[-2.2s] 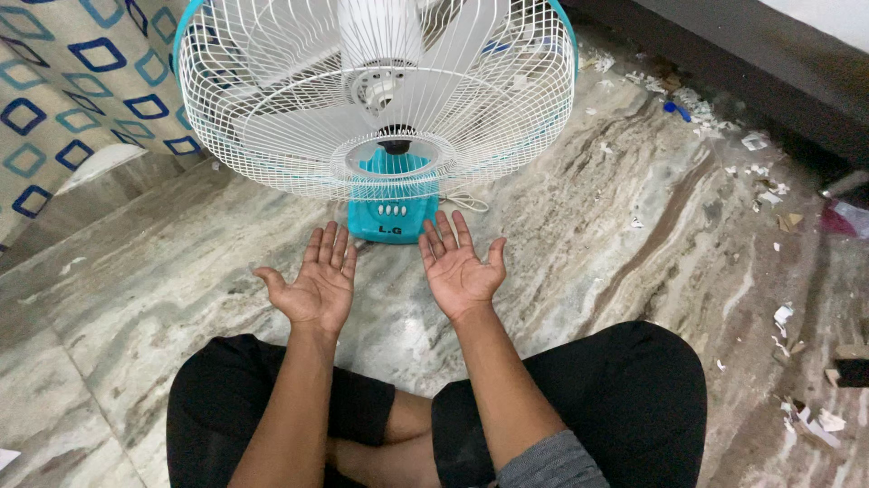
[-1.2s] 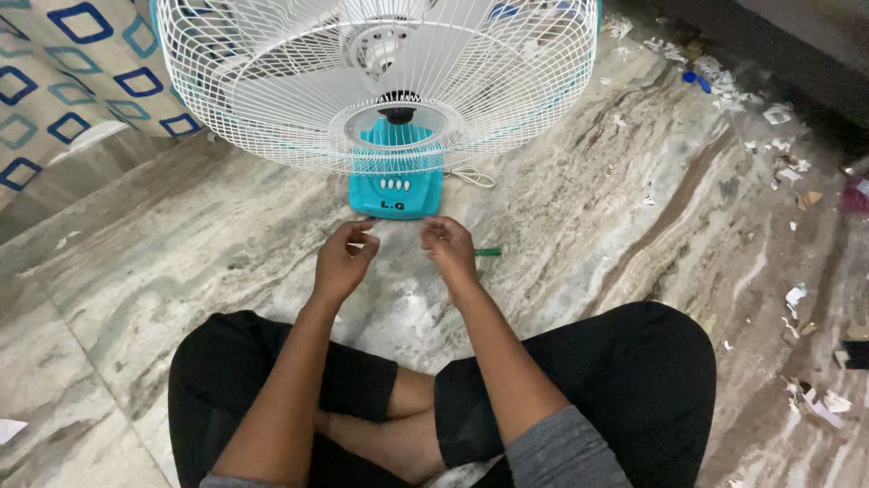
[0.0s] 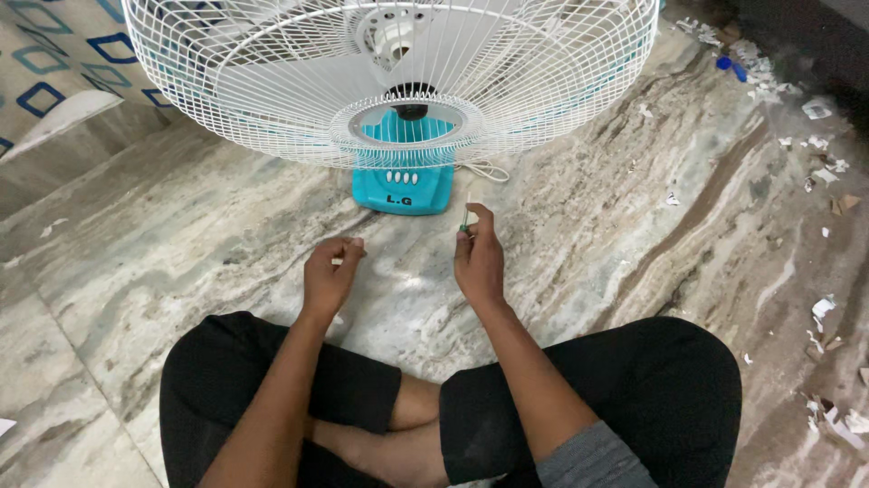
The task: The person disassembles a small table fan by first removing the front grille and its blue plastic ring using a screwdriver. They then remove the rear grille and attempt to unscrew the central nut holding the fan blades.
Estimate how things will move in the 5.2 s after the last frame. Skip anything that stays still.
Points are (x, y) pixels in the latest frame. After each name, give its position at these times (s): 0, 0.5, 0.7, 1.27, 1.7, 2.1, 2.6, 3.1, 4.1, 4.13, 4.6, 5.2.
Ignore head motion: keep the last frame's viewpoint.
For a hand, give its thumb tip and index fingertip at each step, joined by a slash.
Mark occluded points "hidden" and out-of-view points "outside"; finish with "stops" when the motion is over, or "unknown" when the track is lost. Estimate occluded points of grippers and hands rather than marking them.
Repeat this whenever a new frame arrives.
white and turquoise table fan: (396, 70) (396, 70) (393, 67) (394, 64) (395, 62) (386, 61) (385, 50) (386, 53) (378, 70) (377, 70) (377, 88) (335, 75)
green screwdriver: (466, 225) (541, 161) (562, 163) (622, 130) (640, 109) (664, 69) (686, 27) (699, 31) outside outside (669, 40) (649, 61)
left hand: (359, 240)/(359, 252) (304, 158)/(221, 126) (307, 149)/(234, 109) (282, 143)/(197, 86) (259, 120)/(173, 52) (222, 100)/outside (266, 74)/outside (239, 35)/outside (224, 112)/(179, 87) (226, 116)/(186, 93) (297, 175)/(273, 157) (246, 170)/(220, 138)
right hand: (463, 238)/(470, 214) (532, 156)/(553, 152) (549, 143)/(563, 139) (607, 92)/(644, 63) (568, 87)/(644, 26) (553, 73)/outside (541, 57)/outside (540, 36)/outside (520, 122)/outside (518, 129)/outside (520, 136)/outside (496, 119)/outside

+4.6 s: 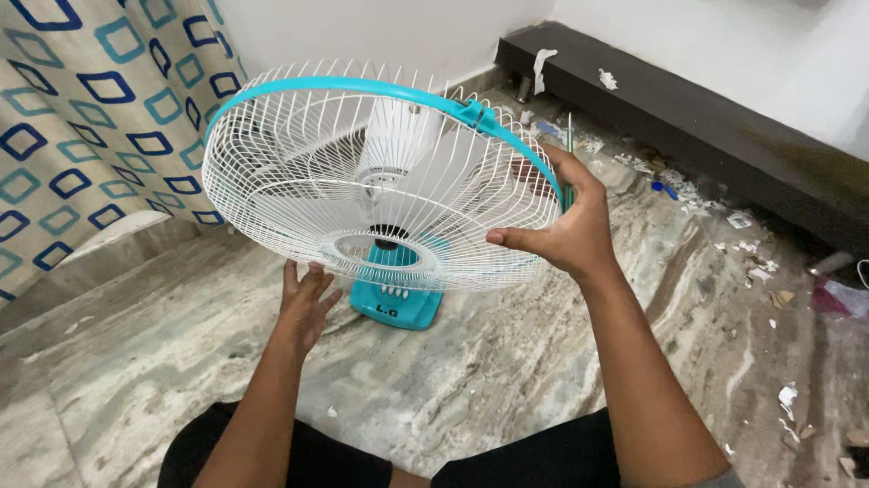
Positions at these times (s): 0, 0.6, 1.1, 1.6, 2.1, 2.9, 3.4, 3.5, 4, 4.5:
white and turquoise table fan: (387, 201) (359, 193) (357, 197) (358, 265) (366, 270) (357, 268) (352, 274) (350, 277) (353, 288) (356, 284)
green screwdriver: (569, 183) (555, 197) (555, 252) hidden hidden hidden hidden hidden hidden hidden
left hand: (317, 263)/(296, 249) (280, 259)/(257, 235) (259, 203)/(212, 164) (303, 226)/(263, 179) (313, 227)/(278, 186) (290, 261)/(257, 239) (274, 292)/(226, 287) (270, 301)/(239, 298) (315, 366)/(317, 351) (316, 362)/(312, 349)
right hand: (488, 235)/(523, 150) (470, 225)/(521, 154) (511, 230)/(536, 207) (498, 297)/(489, 306) (492, 303)/(480, 310) (472, 306)/(470, 321) (463, 319)/(463, 331) (464, 322)/(463, 332) (475, 334)/(469, 340) (507, 313)/(518, 310)

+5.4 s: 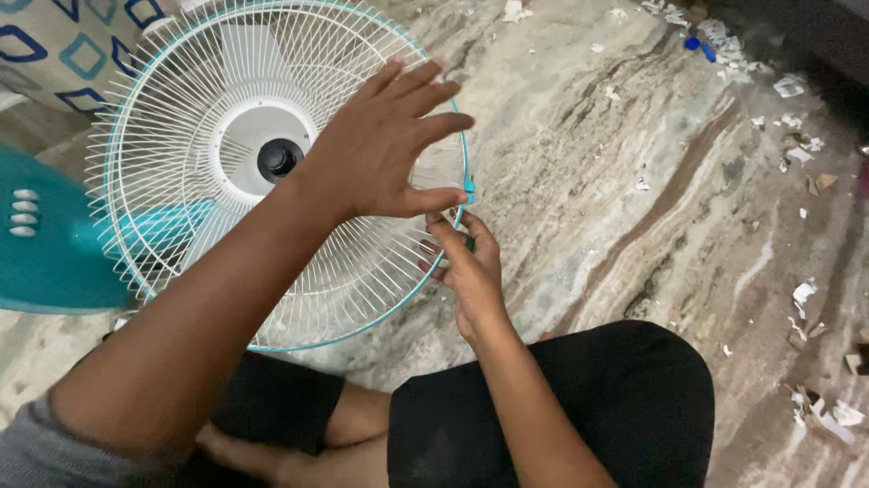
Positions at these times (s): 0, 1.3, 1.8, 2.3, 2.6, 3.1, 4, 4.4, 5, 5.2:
white and turquoise table fan: (258, 183) (250, 183) (245, 173) (241, 173) (246, 186) (214, 188) (223, 176) (226, 178) (223, 190) (221, 201)
green screwdriver: (468, 244) (468, 244) (458, 249) (500, 218) (485, 243) (463, 242) (436, 262) (436, 259) (437, 237) (436, 251)
left hand: (456, 194)/(458, 121) (462, 196)/(458, 135) (458, 187)/(453, 163) (463, 198)/(457, 161) (458, 226)/(458, 180) (419, 241)/(424, 192) (417, 229)/(429, 187) (419, 227)/(431, 187) (378, 256)/(344, 146) (363, 255)/(340, 141)
right hand: (438, 217)/(442, 208) (437, 217)/(445, 211) (467, 219)/(458, 200) (498, 220)/(485, 205) (476, 239)/(470, 221) (454, 256)/(451, 234) (430, 280)/(430, 275) (432, 273)/(428, 271) (397, 237)/(402, 228) (398, 239)/(403, 254)

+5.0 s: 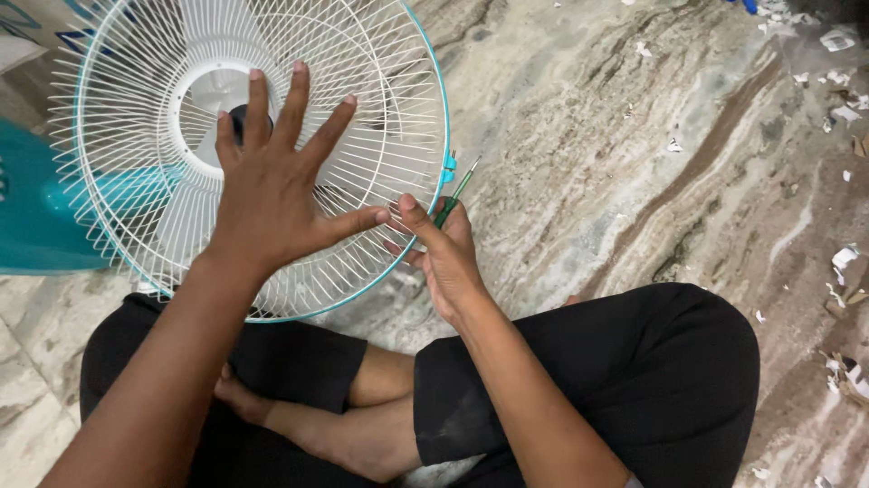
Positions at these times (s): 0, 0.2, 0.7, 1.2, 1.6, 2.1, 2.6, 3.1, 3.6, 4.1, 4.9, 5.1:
white and turquoise table fan: (228, 152) (226, 161) (227, 156) (225, 147) (200, 147) (187, 120) (189, 114) (181, 117) (174, 161) (182, 172) (202, 178) (213, 170)
green screwdriver: (452, 202) (452, 216) (452, 204) (455, 196) (487, 203) (500, 198) (495, 201) (493, 206) (511, 211) (444, 268) (425, 233) (442, 224)
left hand: (390, 222)/(353, 105) (376, 220)/(349, 98) (380, 185)/(356, 73) (378, 260)/(387, 144) (380, 249)/(374, 115) (384, 185)/(419, 95) (357, 186)/(403, 47) (319, 188)/(362, 47) (298, 212)/(374, 120) (359, 217)/(388, 192) (343, 200)/(409, 194) (342, 218)/(414, 199)
right hand: (411, 201)/(415, 195) (412, 202)/(417, 221) (423, 189)/(421, 212) (442, 202)/(424, 206) (481, 212)/(483, 181) (488, 197)/(496, 186) (486, 199)/(490, 191) (484, 203)/(489, 194) (503, 204)/(511, 197) (407, 257)/(439, 241) (393, 225)/(420, 206) (409, 213)/(436, 196)

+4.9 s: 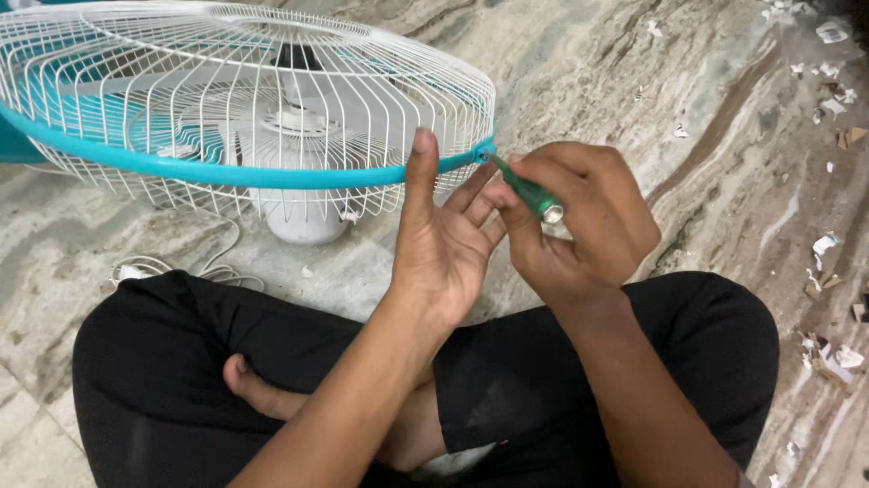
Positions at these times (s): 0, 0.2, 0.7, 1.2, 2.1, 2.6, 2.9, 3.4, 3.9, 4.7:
white and turquoise table fan: (244, 119) (261, 109) (303, 98) (308, 88) (264, 97) (257, 87) (258, 87) (262, 86) stops
green screwdriver: (525, 188) (541, 178) (549, 153) (547, 148) (570, 156) (499, 199) (479, 194) (472, 180) (459, 185) (464, 196)
left hand: (416, 151)/(463, 151) (417, 171)/(471, 156) (378, 176)/(458, 134) (392, 160)/(429, 122) (388, 179)/(432, 128) (380, 184)/(435, 127) (380, 182)/(448, 135) (425, 168)/(401, 142) (397, 146)/(364, 129) (401, 144)/(356, 119)
right hand: (486, 178)/(525, 156) (502, 166)/(536, 147) (515, 149)/(548, 123) (508, 149)/(548, 127) (532, 155)/(565, 130) (472, 191)/(498, 168) (475, 190)/(482, 165) (466, 186)/(472, 154) (448, 180)/(455, 155) (448, 194)/(449, 164)

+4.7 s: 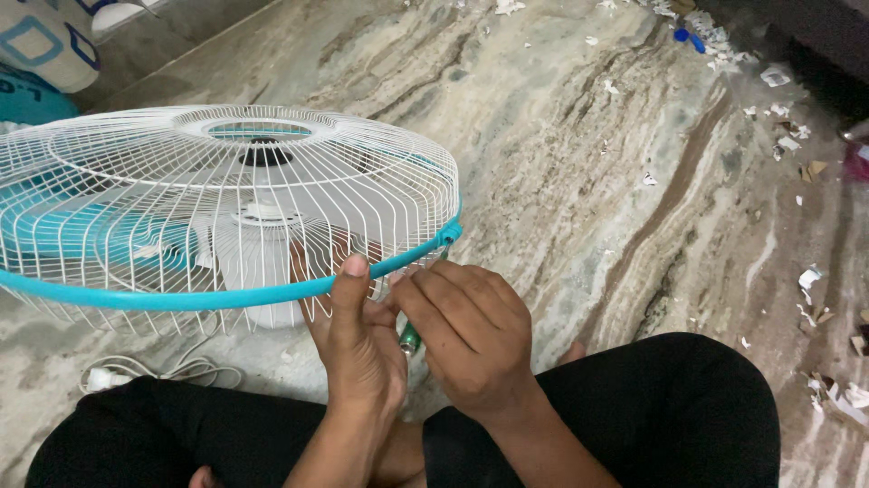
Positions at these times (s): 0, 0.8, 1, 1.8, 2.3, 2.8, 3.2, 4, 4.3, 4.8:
green screwdriver: (422, 309) (418, 305) (419, 309) (432, 289) (438, 286) stops
left hand: (359, 261)/(320, 226) (361, 262)/(339, 236) (362, 265)/(327, 232) (364, 259)/(336, 228) (369, 259)/(337, 229) (364, 257)/(311, 233) (363, 255)/(317, 228) (365, 254)/(318, 231) (367, 261)/(325, 241) (367, 258)/(314, 235)
right hand: (407, 307)/(405, 280) (394, 317)/(402, 299) (396, 316)/(404, 302) (382, 331)/(389, 302) (394, 325)/(398, 298) (397, 328)/(403, 315) (397, 333)/(406, 316) (396, 336)/(408, 316) (391, 330)/(403, 314) (392, 327)/(401, 313)

